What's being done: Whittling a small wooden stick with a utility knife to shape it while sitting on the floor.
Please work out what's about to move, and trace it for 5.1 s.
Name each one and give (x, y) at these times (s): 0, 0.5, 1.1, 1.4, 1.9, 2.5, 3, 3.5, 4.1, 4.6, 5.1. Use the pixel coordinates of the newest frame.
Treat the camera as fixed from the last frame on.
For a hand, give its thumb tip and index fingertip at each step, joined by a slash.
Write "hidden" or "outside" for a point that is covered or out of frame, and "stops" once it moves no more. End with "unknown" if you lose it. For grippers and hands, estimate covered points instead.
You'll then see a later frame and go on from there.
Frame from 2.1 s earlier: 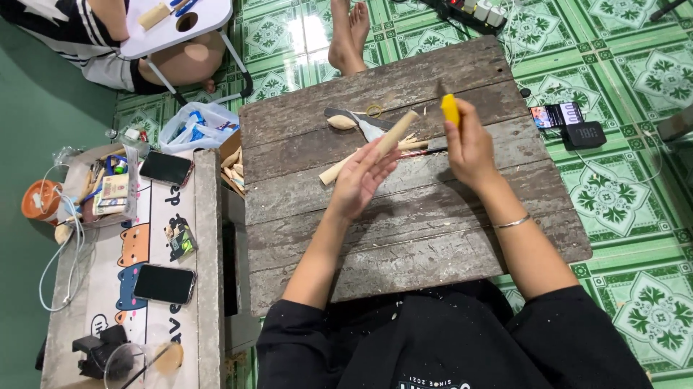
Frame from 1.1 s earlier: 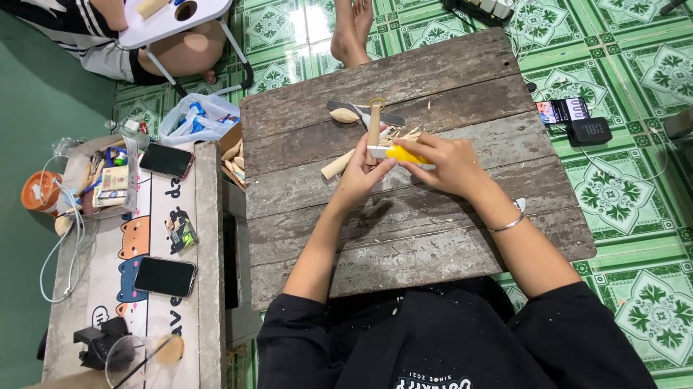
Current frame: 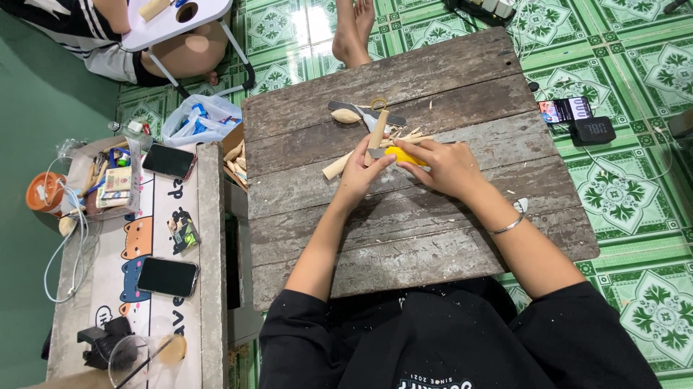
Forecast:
yellow utility knife: (405, 157) (404, 154) (409, 149) (405, 160) (406, 157) (404, 153) (409, 161) (408, 160) (407, 159) (403, 152) (426, 133)
left hand: (392, 162)/(384, 138) (393, 156)/(382, 139) (394, 154)/(377, 132) (398, 159)/(382, 127) (396, 159)/(386, 136) (395, 147)/(382, 138) (401, 160)/(385, 131) (399, 158)/(383, 128) (397, 161)/(385, 136) (388, 148)/(381, 141) (381, 146)/(381, 132)
right hand: (401, 164)/(395, 144) (401, 161)/(397, 140) (403, 158)/(404, 139) (403, 169)/(399, 151) (402, 164)/(397, 146) (397, 164)/(395, 139) (405, 168)/(400, 151) (405, 167)/(400, 149) (402, 167)/(400, 150) (398, 163)/(395, 140) (417, 143)/(420, 120)

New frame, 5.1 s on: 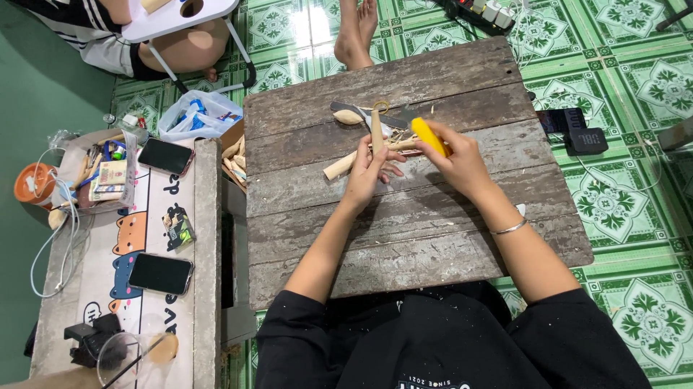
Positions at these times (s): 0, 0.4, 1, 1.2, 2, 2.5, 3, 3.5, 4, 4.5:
small whittled wooden stick: (377, 136) (381, 147) (382, 150) (382, 150) (379, 149) (382, 151) (376, 151) (384, 150) stops
yellow utility knife: (429, 136) (413, 160) (407, 163) (406, 161) (407, 159) (412, 161) (407, 157) (410, 163) (412, 163) (413, 156)
left hand: (383, 147)/(383, 134) (393, 163)/(394, 144) (403, 161)/(397, 159) (401, 158)/(395, 161) (398, 154)/(385, 169) (404, 163)/(395, 167) (399, 150)/(386, 172) (404, 160)/(398, 147) (406, 165)/(395, 136) (402, 157)/(387, 148)
right hand: (419, 145)/(423, 122) (407, 169)/(412, 152) (404, 171)/(401, 151) (402, 168)/(399, 148) (402, 166)/(397, 146) (410, 172)/(403, 152) (404, 167)/(400, 145) (406, 172)/(401, 152) (409, 173)/(405, 154) (412, 165)/(410, 145)

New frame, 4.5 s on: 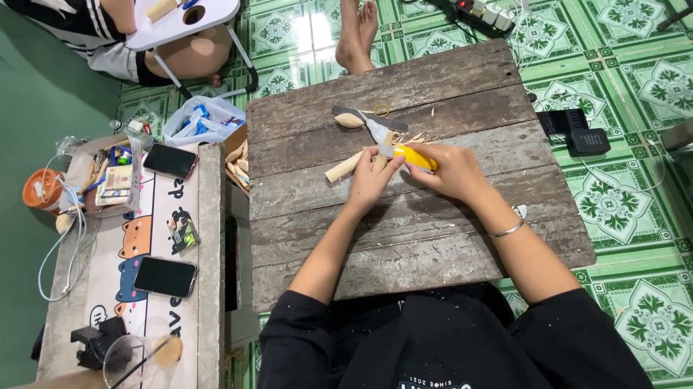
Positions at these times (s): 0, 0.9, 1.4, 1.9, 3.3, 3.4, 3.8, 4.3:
left hand: (402, 159)/(387, 151) (404, 166)/(392, 164) (400, 154)/(385, 171) (410, 163)/(393, 162) (410, 161)/(395, 164) (409, 159)/(395, 164) stops

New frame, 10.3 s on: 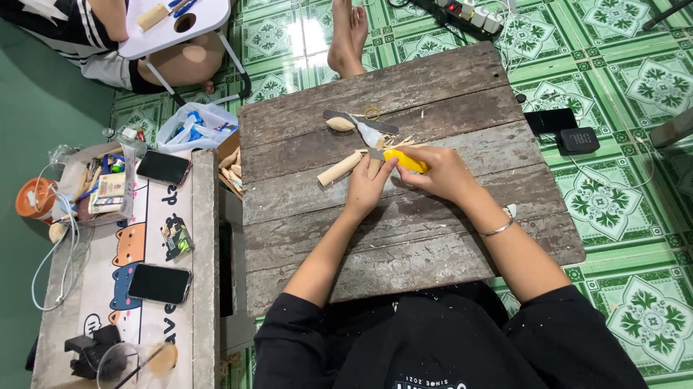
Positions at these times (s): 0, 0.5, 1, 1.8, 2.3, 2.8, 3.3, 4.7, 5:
left hand: (397, 160)/(390, 158) (400, 164)/(389, 164) (401, 163)/(385, 169) (404, 162)/(385, 172) (390, 155)/(376, 173) (402, 165)/(380, 175) (399, 170)/(382, 178) (393, 157)/(381, 173) (401, 166)/(390, 164)

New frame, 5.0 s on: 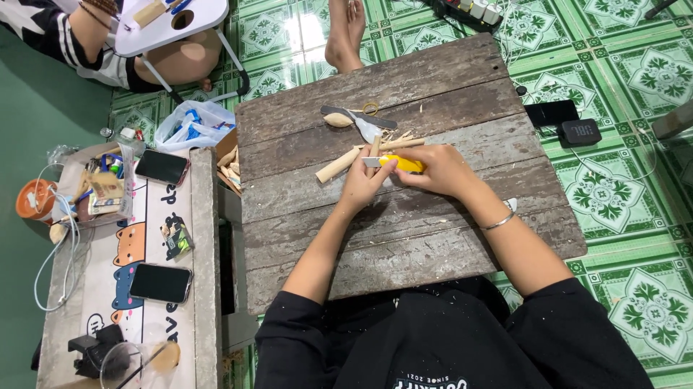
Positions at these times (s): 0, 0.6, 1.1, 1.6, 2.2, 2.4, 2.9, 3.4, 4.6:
left hand: (398, 160)/(387, 158) (401, 154)/(387, 157) (402, 163)/(387, 159) (403, 162)/(387, 165) (397, 157)/(384, 166) (397, 165)/(387, 152) (391, 162)/(381, 133) stops

